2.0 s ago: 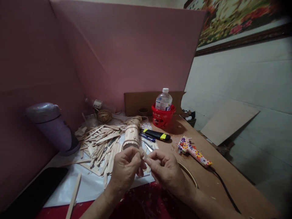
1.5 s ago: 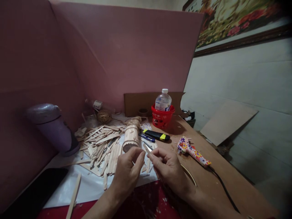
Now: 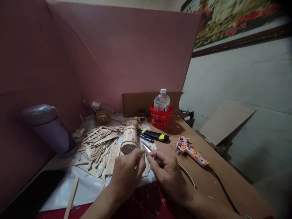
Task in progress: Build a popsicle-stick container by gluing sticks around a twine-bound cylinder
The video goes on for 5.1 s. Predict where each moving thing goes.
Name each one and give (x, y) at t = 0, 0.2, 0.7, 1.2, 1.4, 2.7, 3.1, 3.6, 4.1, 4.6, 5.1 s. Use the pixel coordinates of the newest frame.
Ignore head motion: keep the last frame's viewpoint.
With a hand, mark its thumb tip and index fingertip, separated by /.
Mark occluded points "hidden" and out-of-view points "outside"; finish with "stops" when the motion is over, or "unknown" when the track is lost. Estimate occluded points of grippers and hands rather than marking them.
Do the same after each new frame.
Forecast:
wooden popsicle stick: (145, 153) (145, 154) (144, 161) (147, 151) (147, 153) (145, 155) (145, 158) (145, 156) (146, 158) (149, 153) (147, 164)
left hand: (142, 156)/(144, 155) (141, 155)/(143, 156) (136, 158)/(137, 169) (146, 151)/(146, 158) (146, 150)/(145, 160) (146, 151)/(144, 160) (145, 151)/(142, 162) (146, 152)/(144, 160) (148, 152)/(146, 164) (143, 148)/(142, 154) (135, 142)/(134, 157)
right hand: (147, 157)/(146, 165) (148, 160)/(144, 166) (148, 168)/(143, 173) (148, 154)/(147, 163) (148, 156)/(148, 166) (146, 159)/(144, 169) (146, 162)/(144, 171) (145, 158)/(144, 170) (147, 160)/(146, 170) (150, 151)/(147, 161) (149, 150)/(148, 168)

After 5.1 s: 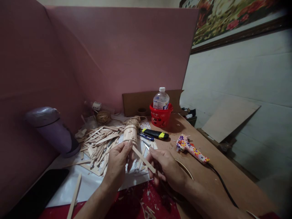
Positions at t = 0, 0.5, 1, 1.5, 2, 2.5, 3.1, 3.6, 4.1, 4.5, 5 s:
cylinder of popsicle sticks: (130, 135) (130, 135) (130, 135) (130, 135) (130, 135) (132, 135) (127, 141) stops
wooden popsicle stick: (146, 162) (152, 141) hidden hidden hidden hidden hidden hidden hidden hidden hidden
flat bunch of popsicle sticks: (112, 158) (112, 158) (112, 158) (112, 158) (112, 158) (112, 158) (112, 158) (112, 158) (112, 164) (111, 164) (116, 159)
left hand: (134, 140)/(133, 155) (125, 138)/(126, 146) (118, 143)/(118, 142) (115, 139)/(117, 141) (117, 138)/(119, 139) (135, 143)/(125, 133) (123, 136)/(123, 136) (108, 140)/(109, 146) (115, 151)/(113, 152) (115, 151)/(114, 152) (125, 146)/(120, 146)
right hand: (147, 148)/(146, 166) (151, 143)/(157, 151) (153, 144)/(152, 146) (150, 156)/(145, 157) (146, 165)/(144, 169) (143, 168)/(143, 171) (145, 166)/(144, 171) (134, 161)/(137, 166) (135, 165)/(137, 171) (134, 166)/(137, 171) (137, 152)/(137, 161)

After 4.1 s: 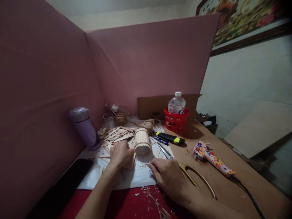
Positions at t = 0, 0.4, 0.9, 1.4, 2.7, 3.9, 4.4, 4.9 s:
flat bunch of popsicle sticks: (130, 160) (129, 160) (136, 154) (144, 165) (124, 152) hidden hidden hidden
wooden popsicle stick: hidden hidden hidden (149, 168) (156, 160) (154, 153) stops
left hand: (131, 149)/(129, 150) (131, 149)/(130, 150) (143, 145)/(137, 144) (159, 153)/(156, 157) (130, 134)/(129, 141) (164, 156)/(152, 160) (160, 149)/(156, 159) (159, 149)/(156, 160)
right hand: (150, 164)/(152, 170) (150, 165)/(152, 170) (154, 151)/(153, 160) (153, 149)/(157, 151) (163, 140)/(161, 146) (159, 145)/(155, 146) (158, 144)/(156, 150) (157, 147)/(156, 152)

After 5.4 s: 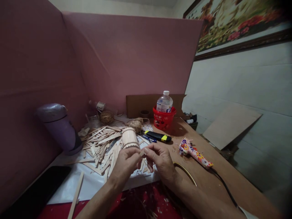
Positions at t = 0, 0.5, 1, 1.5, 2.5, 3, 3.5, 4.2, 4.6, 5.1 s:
left hand: (144, 152)/(143, 161) (145, 148)/(143, 159) (145, 150)/(142, 161) (145, 148)/(141, 160) (146, 152)/(141, 165) (145, 149)/(141, 161) (146, 147)/(143, 160) (144, 148)/(146, 158) (146, 147)/(145, 158) (147, 149)/(147, 159)
right hand: (144, 147)/(144, 154) (146, 147)/(144, 146) (145, 148)/(145, 148) (146, 148)/(144, 149) (144, 151)/(146, 154) (147, 146)/(142, 149) (148, 145)/(142, 151) (146, 145)/(147, 151) stops

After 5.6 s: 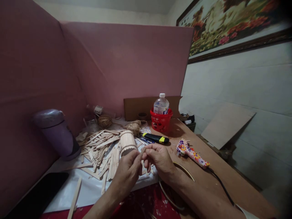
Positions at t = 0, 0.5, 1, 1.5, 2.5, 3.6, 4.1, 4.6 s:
gold-handled scissors: (171, 175) (171, 175) (171, 175) (171, 175) (171, 175) (159, 176) (154, 175) (154, 175)
wooden popsicle stick: (141, 153) (143, 155) (143, 154) (144, 155) (140, 152) (131, 166) (131, 172) (132, 172)
left hand: (144, 153)/(144, 165) (143, 158)/(144, 166) (143, 158)/(144, 166) (142, 161)/(143, 167) (144, 150)/(145, 157) (135, 147)/(136, 156) (138, 148)/(137, 157) (140, 149)/(138, 159)
right hand: (144, 150)/(143, 154) (145, 152)/(144, 155) (145, 152)/(145, 156) (146, 152)/(145, 157) (148, 141)/(147, 145) (153, 176)/(154, 184) (153, 185)/(146, 181) (152, 189)/(145, 180)

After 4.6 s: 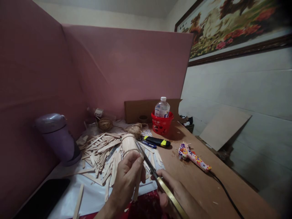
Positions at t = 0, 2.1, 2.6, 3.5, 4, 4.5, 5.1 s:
gold-handled scissors: (159, 180) (163, 161) (163, 161) (159, 176) (160, 177) (161, 179) (161, 183)
wooden popsicle stick: (138, 178) hidden (142, 112) (141, 150) (143, 159) (145, 160) (146, 161)
left hand: (145, 155)/(142, 165) (146, 119)/(145, 116) (143, 113)/(141, 111) (142, 151)/(138, 159) (145, 156)/(141, 166) (149, 156)/(142, 167) (148, 157)/(147, 170)

